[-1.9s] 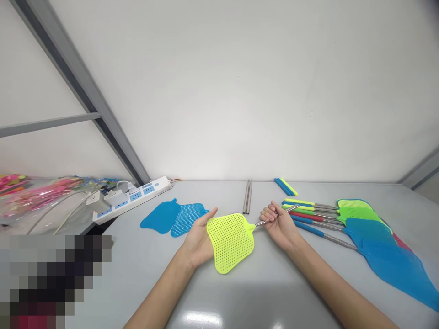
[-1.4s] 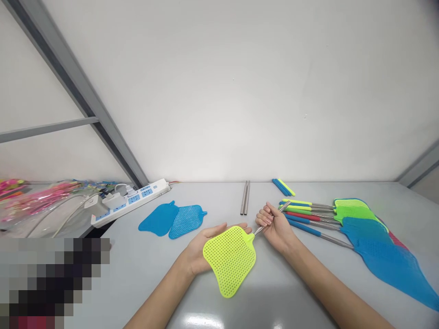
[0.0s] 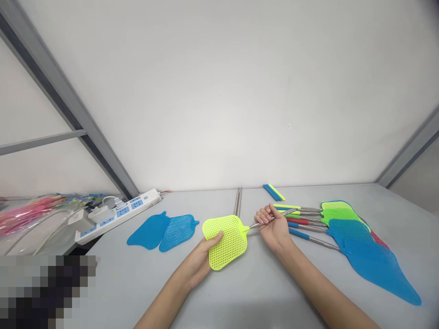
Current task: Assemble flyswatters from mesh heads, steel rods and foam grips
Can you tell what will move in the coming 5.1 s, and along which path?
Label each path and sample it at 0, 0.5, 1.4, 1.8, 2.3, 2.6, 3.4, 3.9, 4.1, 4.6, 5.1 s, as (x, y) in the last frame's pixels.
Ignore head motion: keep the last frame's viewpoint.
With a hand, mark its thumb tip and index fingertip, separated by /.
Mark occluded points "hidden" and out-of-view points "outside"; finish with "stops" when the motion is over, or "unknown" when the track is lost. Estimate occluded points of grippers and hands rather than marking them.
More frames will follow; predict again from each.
neon yellow mesh swatter head: (225, 240) (223, 242) (223, 240) (225, 238) (225, 236) (225, 237) (219, 241) (216, 238) (215, 235) (215, 232) (217, 232)
steel rod: (272, 218) (269, 220) (269, 221) (272, 220) (272, 220) (272, 220) (265, 221) stops
left hand: (221, 233)/(230, 224) (220, 233)/(227, 228) (216, 228)/(232, 225) (218, 230)/(237, 231) (219, 231)/(234, 229) (218, 230)/(232, 227) (215, 227)/(225, 224) (207, 228)/(207, 226) (201, 225)/(203, 226) (201, 224)/(199, 223) (202, 220)/(202, 225)
right hand: (271, 202)/(272, 213) (268, 204)/(269, 214) (268, 205)/(270, 216) (270, 204)/(272, 214) (269, 205)/(273, 213) (267, 206)/(272, 214) (261, 209)/(258, 219) stops

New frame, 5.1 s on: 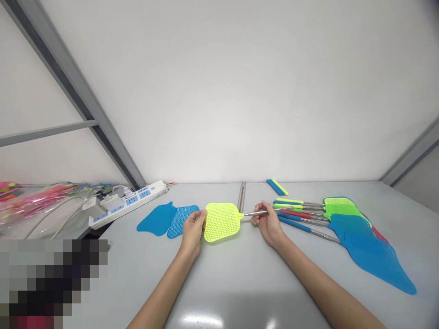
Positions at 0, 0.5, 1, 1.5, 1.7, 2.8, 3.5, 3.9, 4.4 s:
left hand: (208, 209)/(207, 215) (211, 213)/(211, 212) (215, 215)/(215, 207) (215, 216)/(215, 205) (215, 216)/(216, 205) (213, 214)/(212, 210) (212, 211)/(217, 214) (213, 213)/(217, 220) (214, 215)/(215, 224)
right hand: (263, 201)/(260, 210) (264, 202)/(263, 209) (267, 201)/(265, 209) (267, 201)/(264, 209) (267, 201)/(264, 209) (264, 201)/(262, 210) (261, 205)/(257, 218) (259, 207)/(255, 224) (258, 210)/(256, 227)

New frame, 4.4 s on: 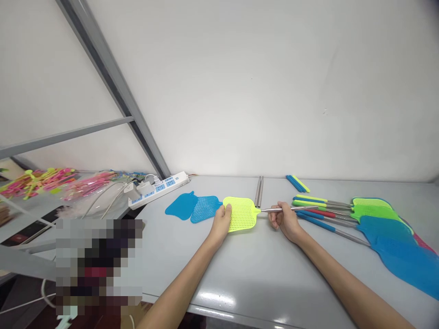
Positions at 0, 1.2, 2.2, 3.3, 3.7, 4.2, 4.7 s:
left hand: (233, 204)/(234, 213) (235, 202)/(238, 202) (235, 202)/(238, 203) (232, 200)/(236, 201) (229, 199)/(232, 200) stops
right hand: (277, 203)/(275, 219) (269, 203)/(268, 218) (263, 207)/(263, 221) (267, 204)/(266, 221) (284, 196)/(279, 215) (286, 196)/(283, 214) (279, 201)/(280, 213)

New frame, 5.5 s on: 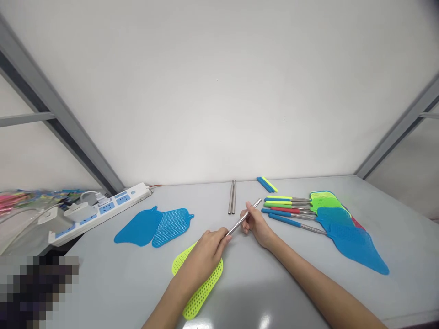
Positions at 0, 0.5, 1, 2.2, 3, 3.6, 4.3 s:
neon yellow mesh swatter head: (198, 279) (186, 262) (188, 262) stops
neon yellow foam grip: (270, 184) (270, 184) (270, 184) (280, 182) (278, 184) (281, 183) (288, 179)
right hand: (247, 204)/(247, 225) (277, 177)/(277, 178) (279, 176)/(279, 178) (293, 178)/(291, 177) (289, 175)/(289, 176) (289, 173)/(288, 174) (285, 186)/(288, 182)

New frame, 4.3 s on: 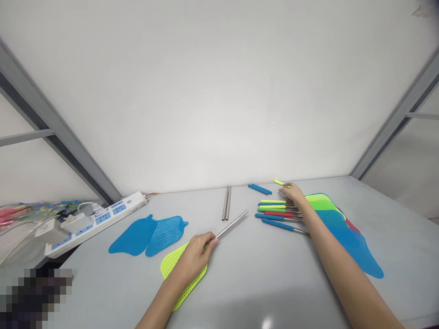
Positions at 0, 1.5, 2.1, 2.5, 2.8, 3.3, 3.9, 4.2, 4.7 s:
steel rod: (231, 225) (231, 225) (236, 229) (235, 228) (236, 228) (238, 233) (239, 233) (238, 232) (236, 229)
neon yellow foam grip: (281, 184) (281, 183) (258, 207) (261, 210) (263, 215) (264, 216) (263, 215) stops
right hand: (280, 190)/(282, 186) (289, 179)/(287, 180) (265, 199)/(261, 203) (264, 204)/(262, 201) (264, 206)/(261, 202) (265, 205)/(263, 202) (264, 206)/(262, 202) stops

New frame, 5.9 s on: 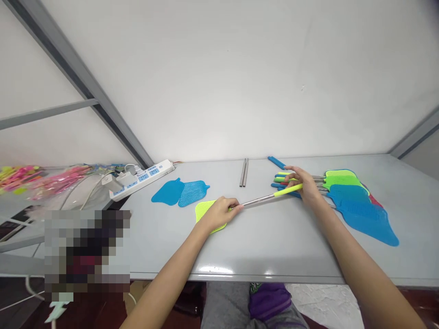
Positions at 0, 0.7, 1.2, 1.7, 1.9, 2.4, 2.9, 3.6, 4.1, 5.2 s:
neon yellow mesh swatter head: (209, 215) (210, 220) (211, 220) (212, 221) (211, 219) (212, 221) (208, 222) (207, 224) (207, 217) (207, 217)
steel rod: (261, 199) (257, 200) (259, 204) (258, 204) (258, 203) (259, 206) (257, 208) (252, 211) (251, 207) (250, 205)
neon yellow foam grip: (288, 190) (280, 190) (282, 197) (278, 198) (278, 197) (279, 200) (276, 202) (269, 206) (269, 202) (268, 200)
left hand: (242, 206)/(240, 213) (244, 207)/(243, 213) (246, 210)/(245, 214) (246, 209)/(245, 214) (246, 209)/(245, 214) (248, 210)/(245, 215) (246, 211)/(242, 219) (247, 213)/(241, 222) (244, 207)/(241, 217) (243, 206)/(240, 216)
right hand: (295, 168)/(286, 168) (285, 171)/(278, 172) (284, 173)/(276, 172) (279, 175)/(271, 175) (283, 173)/(274, 172) (282, 175)/(271, 175) (276, 177)/(265, 181) (271, 180)/(258, 188) (274, 177)/(261, 180) (285, 172)/(273, 172)

